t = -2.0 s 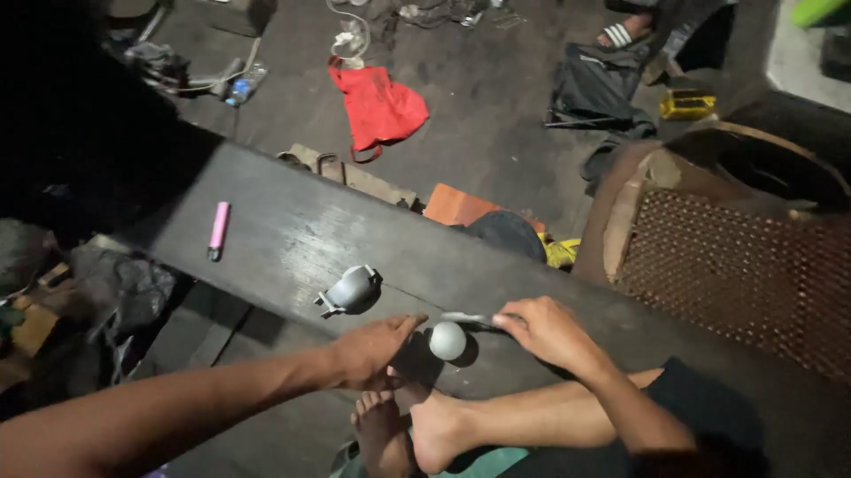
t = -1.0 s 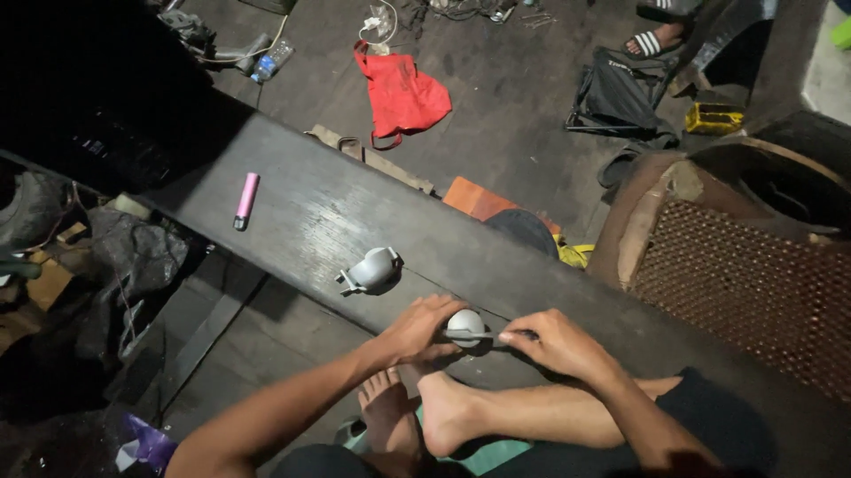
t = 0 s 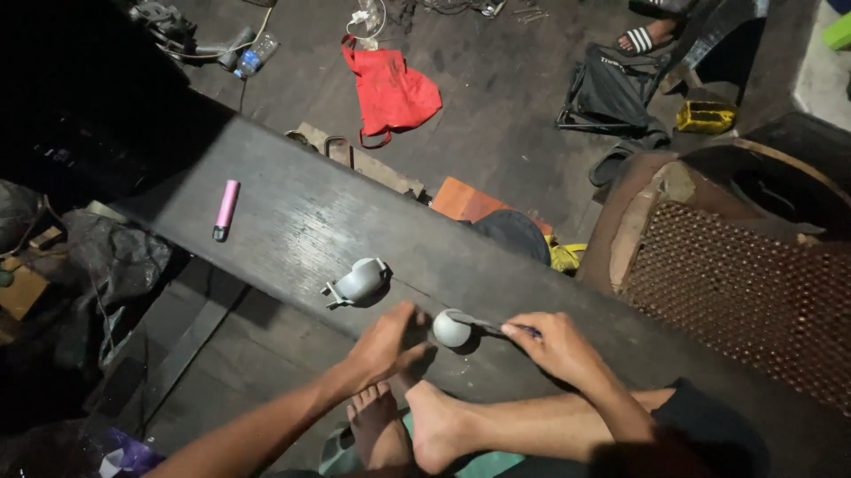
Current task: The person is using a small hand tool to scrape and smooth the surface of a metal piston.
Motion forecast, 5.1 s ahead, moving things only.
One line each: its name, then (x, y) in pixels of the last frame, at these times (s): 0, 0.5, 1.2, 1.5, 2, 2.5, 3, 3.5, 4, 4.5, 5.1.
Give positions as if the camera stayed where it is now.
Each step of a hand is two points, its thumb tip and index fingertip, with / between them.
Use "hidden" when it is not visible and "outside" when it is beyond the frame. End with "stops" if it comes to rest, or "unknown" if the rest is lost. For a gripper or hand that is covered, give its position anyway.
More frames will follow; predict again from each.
small blue-handled hand tool: (489, 325) (497, 323) (484, 335) (484, 330) (484, 331) (487, 329) (486, 333) (477, 343) (488, 340) (487, 330) (483, 340)
left hand: (427, 352)/(420, 320) (388, 462)/(394, 426) (399, 433)/(393, 413) (395, 440)/(391, 428) (392, 440)/(387, 420) (395, 441)/(391, 404) (385, 425)/(389, 399) (381, 435)/(397, 420) (368, 445)/(388, 425) (383, 391)/(374, 378) (441, 373)/(440, 302)
right hand: (510, 332)/(504, 331) (515, 330)/(515, 325) (501, 341)/(498, 342) (500, 339)/(497, 336) (500, 340)/(497, 336) (503, 341)/(500, 338) (503, 343)/(500, 335) (496, 351)/(495, 346) (502, 349)/(500, 343) stops

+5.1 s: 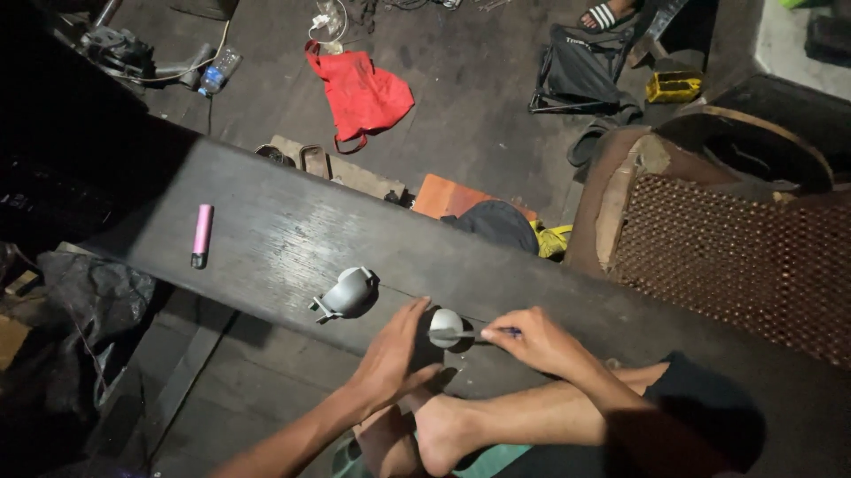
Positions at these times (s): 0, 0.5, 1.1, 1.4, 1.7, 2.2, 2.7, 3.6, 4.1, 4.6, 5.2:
small blue-handled hand tool: (473, 333) (519, 275) (708, 311) (584, 301) (463, 288) (471, 326) (473, 323) (470, 335) (468, 335) (471, 331) (461, 339)
round grey metal piston: (445, 328) (441, 325) (438, 332) (433, 325) (436, 326) (432, 338) (435, 339) (431, 329) (426, 339) stops
left hand: (435, 371)/(426, 301) (429, 353)/(436, 304) (439, 359)/(433, 310) (436, 353)/(431, 310) (429, 352)/(433, 310) (427, 359)/(424, 322) (429, 363)/(437, 321) (428, 358)/(434, 317) stops
right hand: (492, 336)/(491, 331) (526, 279)/(508, 280) (814, 323)/(809, 307) (607, 300)/(595, 298) (482, 295)/(483, 293) (488, 324)/(490, 325) (491, 330)/(491, 331) (485, 334)/(490, 340) (483, 338)/(485, 344) stops

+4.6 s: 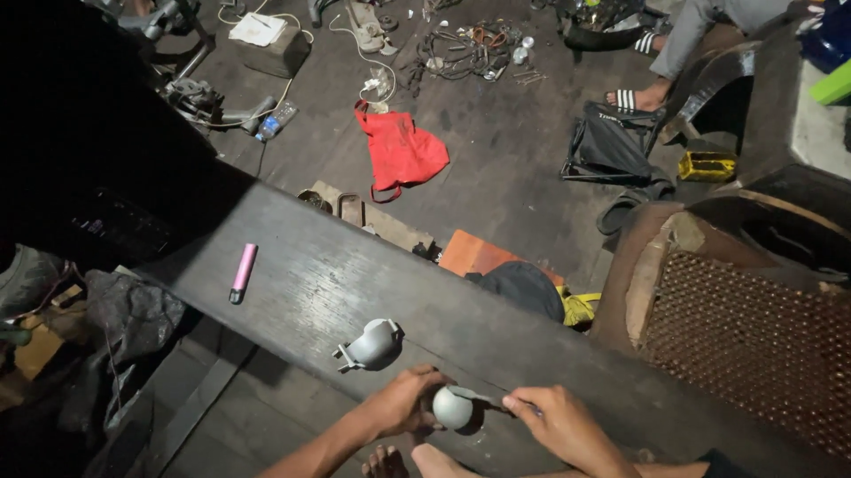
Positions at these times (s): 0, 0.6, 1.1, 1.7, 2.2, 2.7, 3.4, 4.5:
small blue-handled hand tool: (493, 401) (483, 408) (494, 400) (479, 425) (485, 411) (481, 425) (487, 415) (486, 407)
round grey metal piston: (452, 406) (450, 401) (453, 407) (448, 419) (454, 406) (451, 414) (453, 408) (453, 385)
left hand: (433, 425)/(449, 386) (440, 427)/(450, 384) (444, 431)/(446, 389) (441, 438)/(437, 408) (446, 434)/(443, 388) (437, 440)/(449, 390) (440, 435)/(449, 391) (446, 413)/(445, 369)
right hand: (508, 407)/(509, 412) (505, 410)/(506, 414) (509, 414)/(505, 414) (508, 427)/(506, 431) (503, 414)/(505, 420) (499, 427)/(499, 430) (507, 417)/(507, 420) (509, 405)/(510, 410)

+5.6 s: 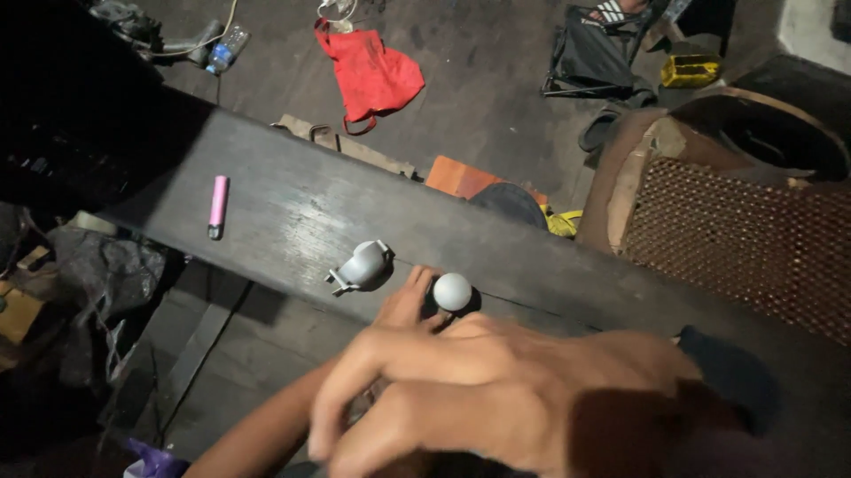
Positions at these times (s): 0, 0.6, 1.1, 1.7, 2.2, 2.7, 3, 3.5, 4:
small blue-handled hand tool: hidden (416, 329) (485, 297) (485, 299) (487, 294) (488, 295) (489, 302) (492, 305) (495, 310)
right hand: outside (439, 424)/(389, 320) (503, 303)/(503, 313) (500, 305)/(501, 316) (503, 302)/(501, 314) (503, 304)/(502, 314) (505, 306)/(503, 317) (505, 313)/(502, 318) (507, 319)/(503, 326)

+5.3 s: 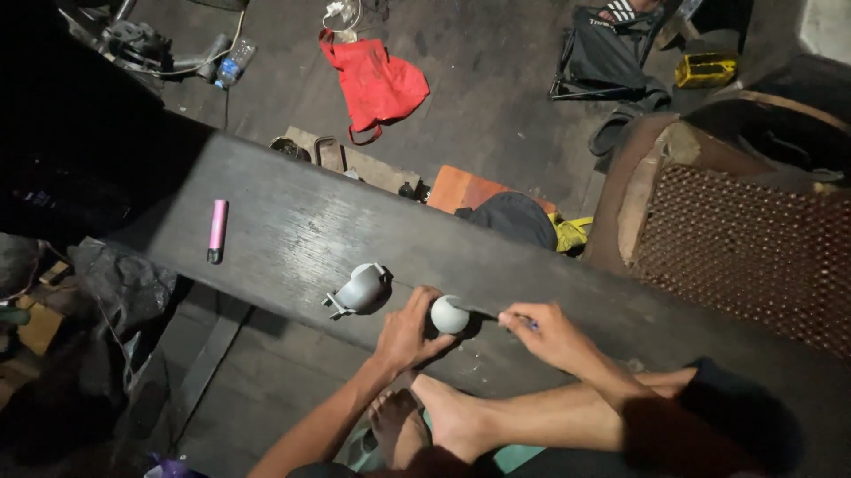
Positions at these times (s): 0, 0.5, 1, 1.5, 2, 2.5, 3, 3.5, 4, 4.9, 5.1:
small blue-handled hand tool: (491, 313) (487, 311) (502, 303) (497, 317) (493, 314) (490, 308) (497, 300) (493, 301) (491, 301) (494, 289) (489, 300)
right hand: (504, 323)/(501, 333) (502, 320)/(497, 332) (513, 312)/(508, 319) (511, 315)/(508, 325) (507, 310)/(505, 322) (509, 303)/(505, 315) (514, 299)/(512, 317) (511, 304)/(510, 321) (510, 306)/(508, 326) stops

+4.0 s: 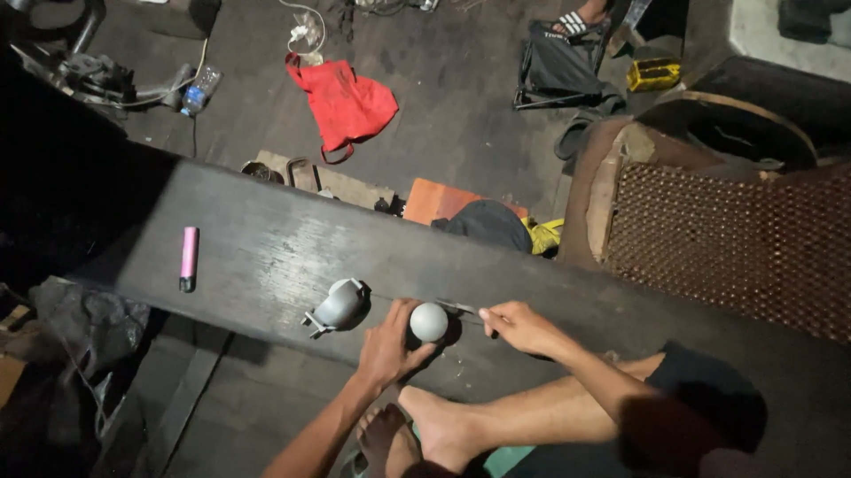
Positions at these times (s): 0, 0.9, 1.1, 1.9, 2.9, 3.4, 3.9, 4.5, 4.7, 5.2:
small blue-handled hand tool: (471, 309) (472, 297) (468, 308) (470, 310) (472, 315) (464, 330) (457, 330) (466, 319) stops
left hand: (433, 346)/(421, 303) (431, 349)/(418, 305) (431, 348)/(419, 306) (429, 352)/(418, 310) (419, 380)/(393, 340) (406, 450)/(407, 426) (412, 440)/(408, 403) (412, 432)/(406, 392) (401, 422)/(397, 407) (402, 427)/(389, 403)
right hand: (489, 312)/(489, 333) (489, 305)/(487, 328) (485, 309)/(487, 334) (486, 320)/(485, 331) (486, 319)/(492, 339) (480, 335)/(484, 343) (473, 339)/(477, 342) (479, 327)/(482, 330) stops

